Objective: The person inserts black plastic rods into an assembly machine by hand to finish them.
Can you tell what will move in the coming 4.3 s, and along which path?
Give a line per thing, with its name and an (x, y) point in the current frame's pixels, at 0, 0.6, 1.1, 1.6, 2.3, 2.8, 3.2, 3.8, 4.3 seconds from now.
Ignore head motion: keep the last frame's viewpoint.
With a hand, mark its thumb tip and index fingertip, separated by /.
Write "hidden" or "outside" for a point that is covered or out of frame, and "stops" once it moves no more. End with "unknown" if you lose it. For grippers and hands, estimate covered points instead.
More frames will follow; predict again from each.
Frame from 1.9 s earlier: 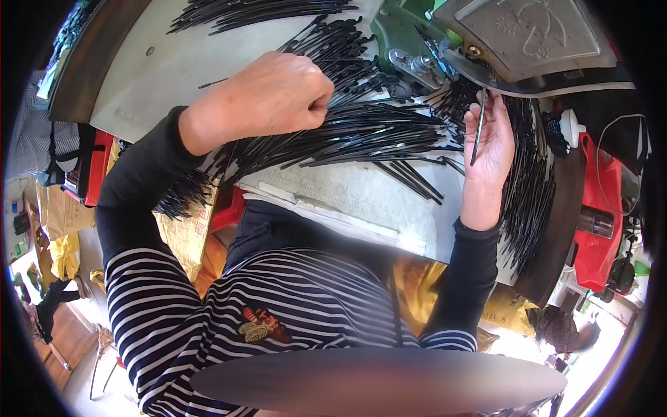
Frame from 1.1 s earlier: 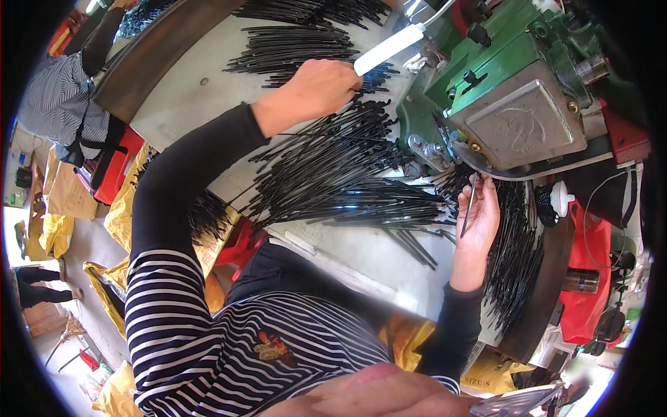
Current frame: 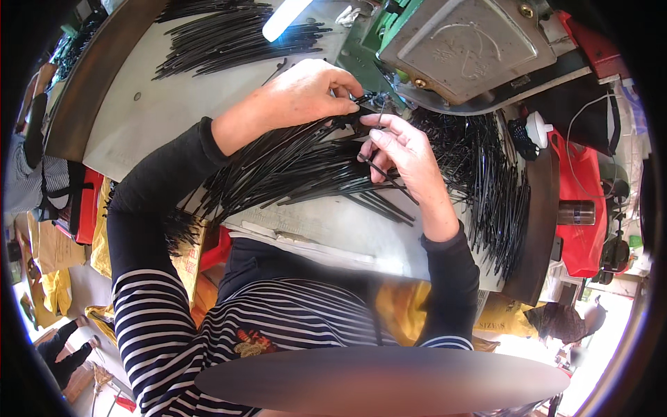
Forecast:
black hinged rod assembly: (390, 178) (395, 175) (396, 175) (372, 131) (398, 101) (397, 97) (392, 95) (383, 132) (378, 165)
long black rod: (352, 101) (366, 100) (347, 113) (354, 117) hidden hidden hidden hidden hidden
left hand: (353, 108)/(352, 94) (367, 104)/(370, 90) (371, 104)/(365, 113) (369, 120)/(362, 124) (369, 97)/(356, 103) (369, 86)/(360, 96) (371, 88)/(361, 97) (369, 130)/(352, 122) (335, 109)/(330, 98)
right hand: (376, 133)/(363, 124) (386, 126)/(373, 118) (385, 127)/(369, 121) (374, 143)/(364, 141) (431, 115)/(416, 108) (433, 110)/(420, 103) (431, 111)/(418, 104) (379, 144)/(382, 132) (376, 157)/(369, 145)

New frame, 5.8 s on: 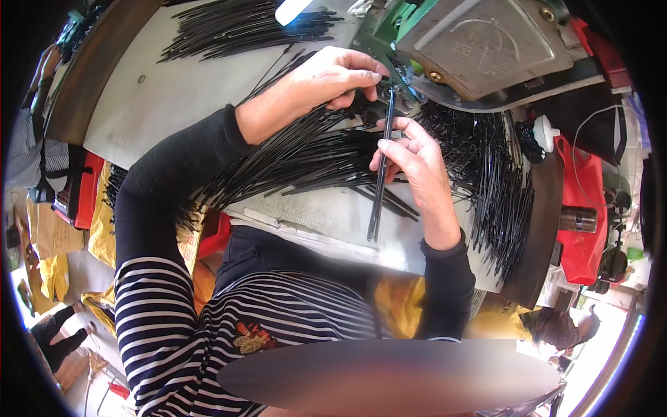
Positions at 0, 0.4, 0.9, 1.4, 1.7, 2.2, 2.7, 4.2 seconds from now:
black hinged rod assembly: (382, 165) (384, 164) (383, 157) (379, 159) (395, 159) (385, 166) (386, 169) hidden
thin black rod: hidden hidden hidden hidden (358, 114) (343, 151) (342, 152) hidden
left hand: (382, 80)/(386, 77) (387, 89)/(393, 86) (397, 85)/(401, 83) (395, 87)/(383, 97) (398, 88)/(389, 100) (399, 91)/(385, 109) (399, 93)/(380, 111) (411, 163)/(409, 151)
right hand: (384, 141)/(380, 127) (387, 141)/(381, 126) (391, 130)/(385, 117) (389, 127)/(382, 126) (400, 123)/(395, 124) (395, 114)/(387, 115) (397, 111)/(385, 113) (495, 184)/(505, 171)

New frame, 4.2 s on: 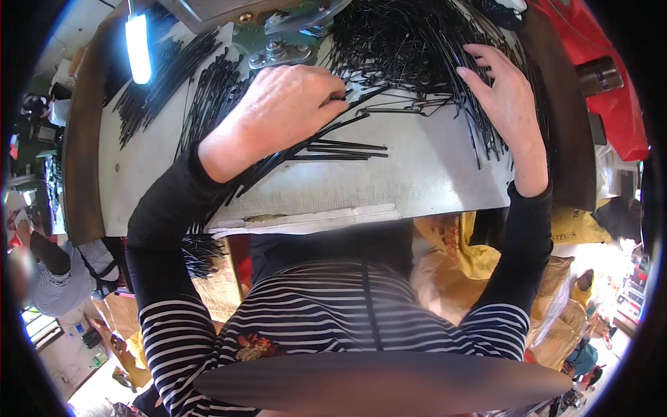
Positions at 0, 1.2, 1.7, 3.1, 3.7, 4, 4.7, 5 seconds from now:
black hinged rod assembly: hidden hidden (287, 94) (269, 84) (267, 82) (269, 68) (302, 51) (321, 74)
left hand: (338, 102)/(333, 91) (334, 101)/(328, 97) (282, 106)/(283, 100) (269, 71)/(287, 64) (271, 64)/(287, 63) (270, 51)/(286, 59) (270, 53)/(286, 63) (266, 64)/(268, 70)
right hand: (467, 70)/(472, 50) (397, 85)/(393, 72) (391, 77)/(392, 72) (308, 79)/(305, 80) (307, 73)/(303, 74) (310, 59)/(304, 62) (349, 33)/(337, 26) (340, 38)/(328, 40)

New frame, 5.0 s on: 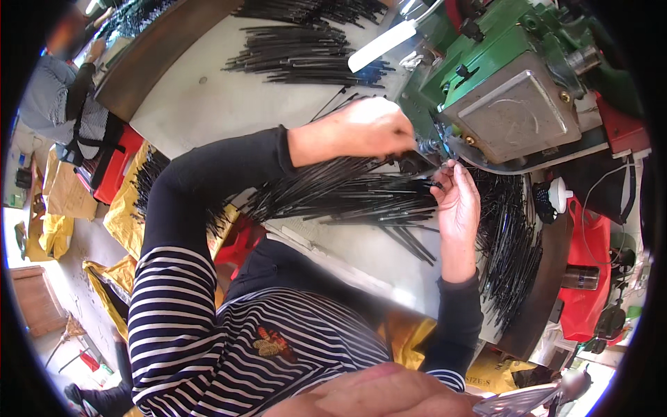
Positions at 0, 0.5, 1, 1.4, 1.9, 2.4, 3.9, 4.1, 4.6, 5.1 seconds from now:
black hinged rod assembly: (429, 179) (415, 188) (417, 188) (416, 185) (422, 191) (422, 192) (432, 199) (430, 198) (436, 208) (424, 220)
bundle of black rods: (300, 56) (300, 56) (297, 67) (305, 85) (296, 84) stops
long black rod: hidden hidden hidden hidden hidden hidden hidden hidden (347, 116) (394, 146)
left hand: (412, 145)/(403, 145) (351, 81)/(345, 60) (307, 35)/(297, 37) (317, 54)/(308, 51) (348, 109)/(344, 100) (335, 120)/(332, 111) (334, 113)/(331, 108) (330, 111)/(327, 107) (338, 111)/(333, 106) (388, 152)/(387, 138)
right hand: (461, 169)/(452, 163) (458, 170)/(449, 166) (453, 172)/(444, 168) (453, 170)/(442, 165) (460, 171)/(450, 165) (458, 170)/(447, 164) (459, 169)/(447, 164) (455, 168)/(443, 163) (452, 171)/(438, 167) (421, 178)/(412, 165)

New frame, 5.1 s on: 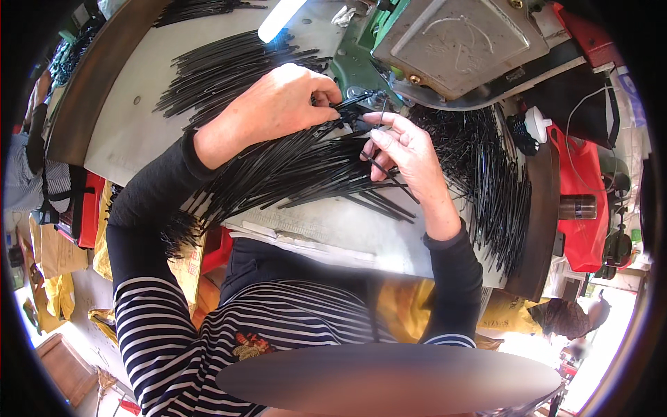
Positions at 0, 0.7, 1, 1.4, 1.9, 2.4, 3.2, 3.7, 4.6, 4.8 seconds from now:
black hinged rod assembly: (392, 177) (393, 174) (394, 174) (393, 173) (364, 155) (370, 133) (393, 92) (393, 95) (384, 136) (381, 151)
long black rod: (339, 106) (344, 106) (345, 106) (345, 106) (319, 127) (338, 133) hidden hidden hidden hidden
left hand: (333, 115)/(331, 100) (341, 112)/(341, 95) (343, 110)/(344, 94) (344, 109)/(342, 98) (357, 115)/(350, 119) (353, 137)/(339, 140) (368, 83)/(359, 94) (369, 83)/(359, 94) (324, 129)/(317, 112) (319, 127)/(316, 117)
right hand: (376, 133)/(366, 122) (379, 128)/(368, 118) (381, 129)/(370, 118) (380, 128)/(369, 117) (362, 148)/(345, 147) (391, 126)/(378, 121) (432, 107)/(419, 102) (428, 107)/(414, 101) (386, 142)/(381, 134) (378, 152)/(369, 141)

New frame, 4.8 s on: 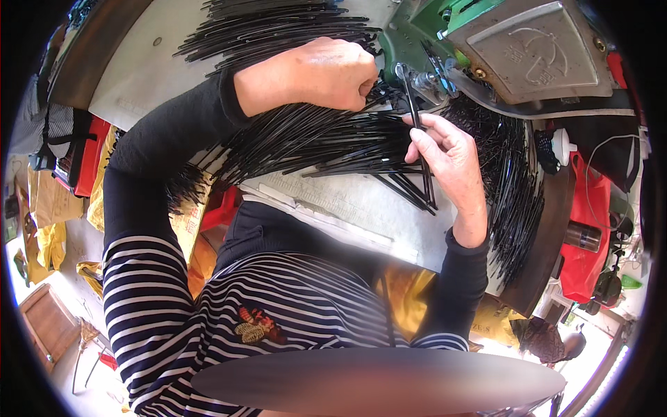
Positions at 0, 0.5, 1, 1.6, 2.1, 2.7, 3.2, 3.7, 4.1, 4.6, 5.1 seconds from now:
black hinged rod assembly: (419, 136) (400, 162) (400, 155) (413, 148) (413, 149) (410, 152) (404, 153) (406, 152) (401, 155) (409, 154) (534, 178)
thin black rod: hidden hidden hidden hidden hidden hidden (370, 122) (365, 131) (363, 131) (387, 164) hidden
left hand: (359, 97)/(356, 86) (387, 75)/(387, 73) (409, 76)/(409, 76) (432, 75)/(432, 71) (435, 74)/(430, 70) (427, 76)/(410, 84) (431, 85)/(421, 94) (429, 84)/(421, 93) (430, 81)/(417, 94) (437, 92)/(412, 97) (399, 109)/(388, 101)
right hand: (416, 136)/(407, 122) (400, 151)/(392, 124) (404, 144)/(395, 118) (422, 128)/(412, 106) (422, 125)/(411, 108) (421, 120)/(413, 114) (425, 107)/(417, 107) (425, 101)/(414, 108) (423, 98)/(411, 105) (425, 103)/(410, 106) (528, 188)/(522, 180)

